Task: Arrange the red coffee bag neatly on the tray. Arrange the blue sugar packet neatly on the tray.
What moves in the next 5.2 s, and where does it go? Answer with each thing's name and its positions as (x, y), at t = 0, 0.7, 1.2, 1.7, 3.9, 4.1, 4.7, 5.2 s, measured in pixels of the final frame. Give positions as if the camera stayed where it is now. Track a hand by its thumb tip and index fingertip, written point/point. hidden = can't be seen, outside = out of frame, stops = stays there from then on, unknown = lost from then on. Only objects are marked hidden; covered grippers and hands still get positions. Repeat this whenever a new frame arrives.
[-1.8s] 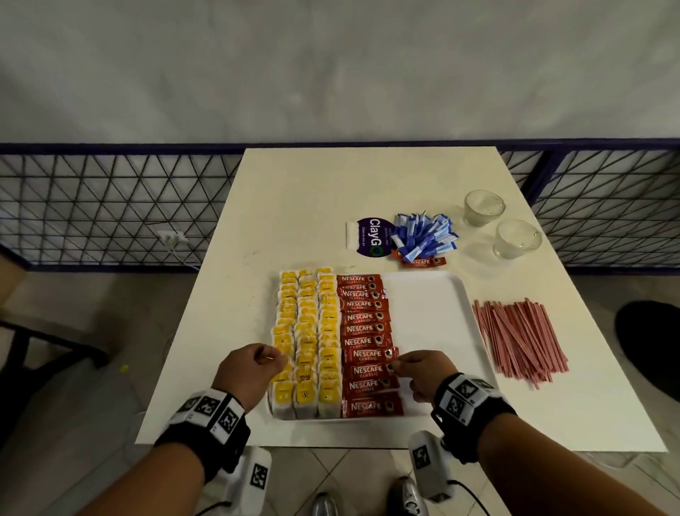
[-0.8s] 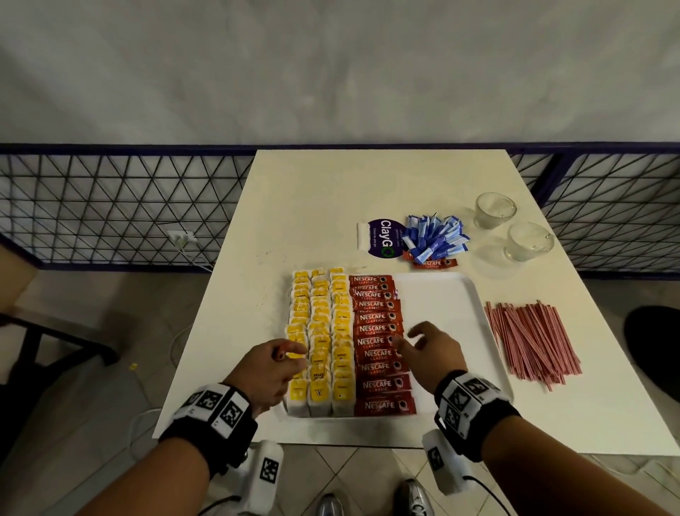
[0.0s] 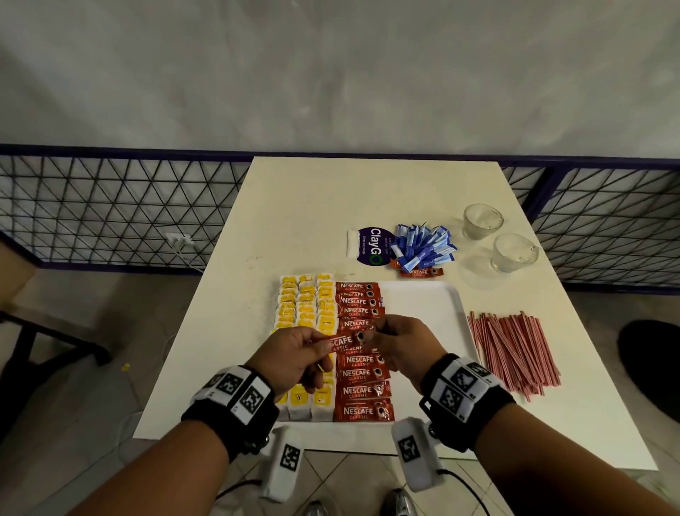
red Nescafe sachet: (348, 340) (365, 390) (365, 393) stops
red Nescafe sachet: (422, 272) (422, 272) (422, 272) (422, 272) hidden hidden (363, 317) (363, 359)
red Nescafe sachet: hidden hidden hidden hidden hidden hidden (346, 332) (318, 363)
left hand: (328, 345)/(329, 349) (267, 365)/(260, 381) (268, 380)/(264, 383) (268, 337)/(260, 349) unknown
right hand: (362, 335)/(365, 339) (385, 381)/(392, 387) (387, 381)/(393, 389) (396, 360)/(407, 375) unknown

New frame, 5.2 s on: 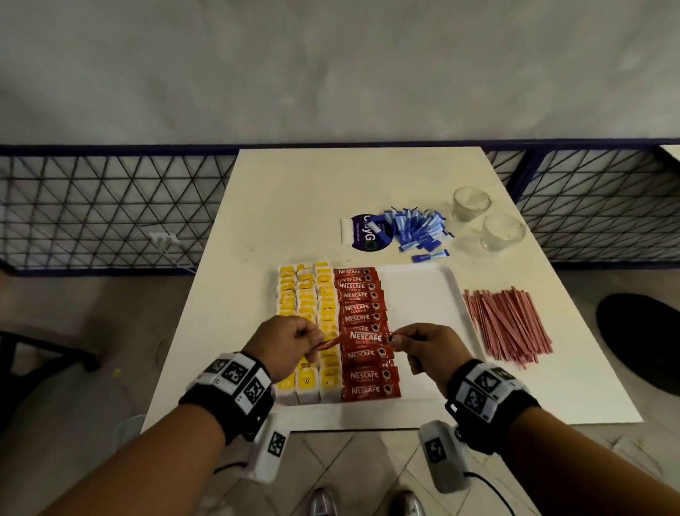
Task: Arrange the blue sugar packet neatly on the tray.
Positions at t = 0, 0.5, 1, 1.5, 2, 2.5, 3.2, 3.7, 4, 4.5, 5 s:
red Nescafe sachet: (368, 338) (367, 367) stops
red Nescafe sachet: (325, 345) (296, 377) (317, 357) (352, 343) (368, 364) (368, 379) (365, 383) (363, 383) (366, 381) stops
left hand: (321, 330)/(321, 345) (294, 362)/(295, 377) (303, 358)/(318, 357) (334, 343)/(336, 344) (287, 342)/(290, 357) (265, 363)/(258, 369) (271, 373)/(266, 381) (270, 371)/(265, 380) (271, 371)/(265, 380) (264, 344)/(257, 357) unknown
right hand: (393, 338)/(392, 343) (389, 360)/(392, 363) (379, 330)/(390, 350) (367, 338)/(367, 347) (388, 356)/(390, 366) (384, 369)/(398, 374) (381, 371)/(397, 378) (362, 380)/(390, 371) (364, 377)/(393, 372) (369, 362)/(401, 366) unknown

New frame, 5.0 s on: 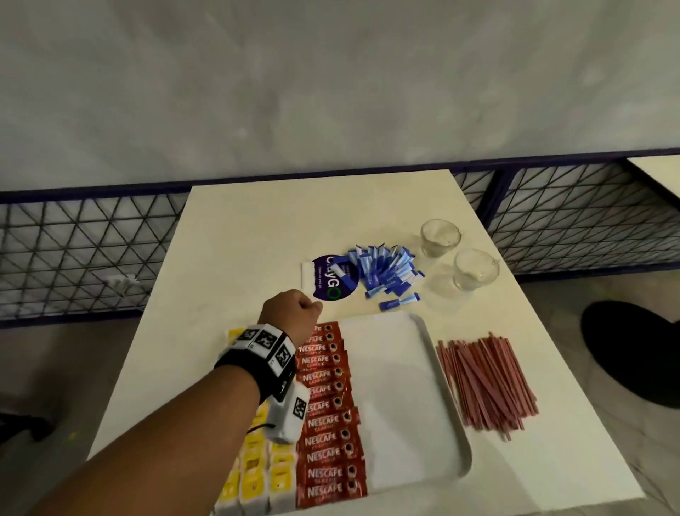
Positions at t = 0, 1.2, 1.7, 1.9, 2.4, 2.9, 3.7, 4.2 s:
bunch of blue sugar packets: (382, 268) hidden hidden hidden hidden (270, 346) (276, 339) (273, 317)

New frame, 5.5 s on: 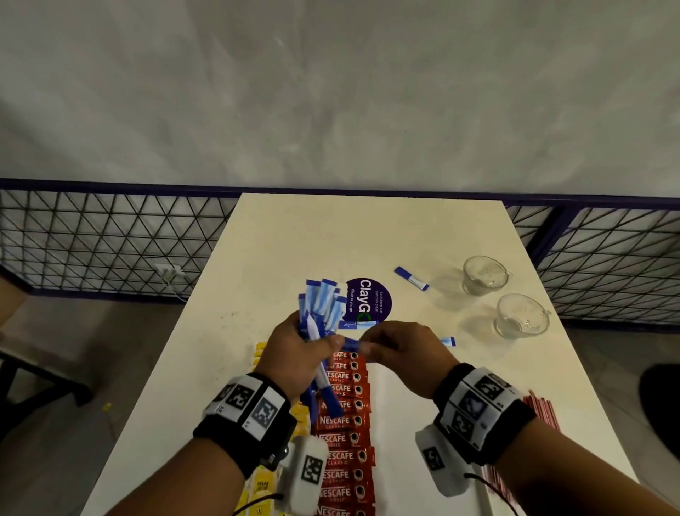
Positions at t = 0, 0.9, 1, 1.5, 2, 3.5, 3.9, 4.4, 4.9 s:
bunch of blue sugar packets: (318, 334) (290, 351) (289, 351) (292, 353) (292, 350) (326, 330) (306, 324) (305, 330) (291, 347)
blue sugar packet: (356, 345) (386, 371) (386, 371) (385, 367) (386, 366) hidden (386, 366) stops
blue sugar packet: hidden hidden hidden hidden hidden (350, 325) (357, 321) (379, 325) (390, 381)
left hand: (337, 334)/(330, 324) (310, 349)/(303, 343) (309, 350)/(302, 343) (311, 351)/(304, 345) (314, 347)/(309, 346) (350, 330)/(343, 326) (323, 319)/(322, 317) (328, 328)/(323, 326) (312, 345)/(304, 344)
right hand: (359, 346)/(360, 347) (402, 364)/(409, 376) (402, 361)/(413, 377) (402, 361)/(412, 377) (387, 349)/(407, 374) (357, 339)/(346, 356) (382, 321)/(380, 332) (406, 330)/(403, 339) (409, 374)/(410, 389)

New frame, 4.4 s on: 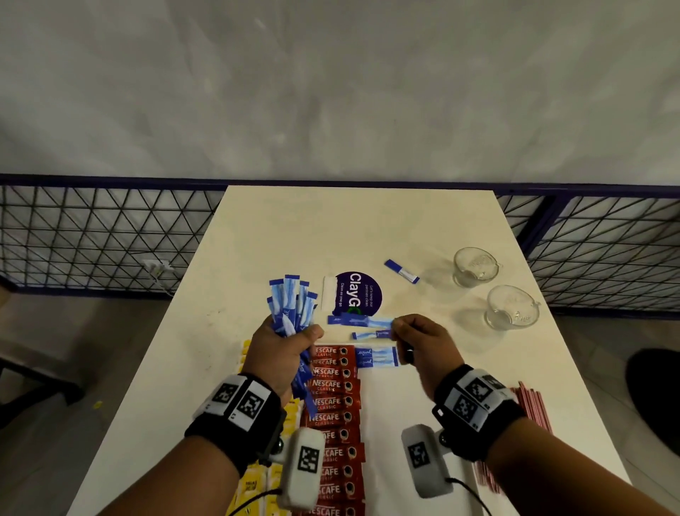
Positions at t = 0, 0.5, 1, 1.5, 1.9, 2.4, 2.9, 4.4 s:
bunch of blue sugar packets: (291, 328) (277, 346) (272, 350) (268, 341) (256, 327) (325, 344) (297, 335) (274, 355)
blue sugar packet: (367, 321) (380, 376) (377, 372) hidden hidden hidden hidden (377, 370)
blue sugar packet: hidden hidden hidden (304, 398) (317, 364) (320, 347) (324, 330) (381, 380)
left hand: (315, 326)/(310, 323) (299, 343)/(291, 341) (294, 348)/(288, 345) (290, 328)/(290, 331) (269, 306)/(270, 309) (338, 361)/(341, 332) (326, 331)/(327, 327) (302, 355)/(296, 350)
right hand: (394, 325)/(392, 334) (399, 369)/(400, 384) (398, 365)/(404, 378) (308, 388)/(314, 390) (325, 378)/(323, 393) (339, 350)/(361, 373) (336, 356)/(340, 364) (399, 377)/(407, 388)

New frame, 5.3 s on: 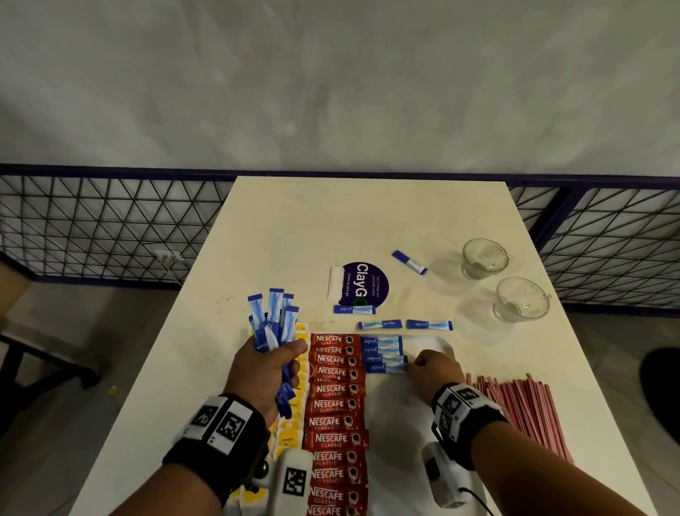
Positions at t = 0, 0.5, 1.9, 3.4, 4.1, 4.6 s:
bunch of blue sugar packets: (275, 340) (275, 339) (310, 353) (272, 356) (265, 361) (272, 359)
blue sugar packet: hidden hidden (328, 327) (388, 378) (379, 378) (387, 380)
left hand: (303, 340)/(296, 335) (303, 338)/(297, 333) (336, 365)/(334, 345) (288, 344)/(295, 345) (280, 348)/(288, 350) (287, 348)/(294, 350)
right hand: (410, 361)/(414, 369) (402, 358)/(407, 360) (326, 330)/(342, 329) (408, 371)/(415, 373) (386, 364)/(379, 360) (411, 363)/(418, 368)

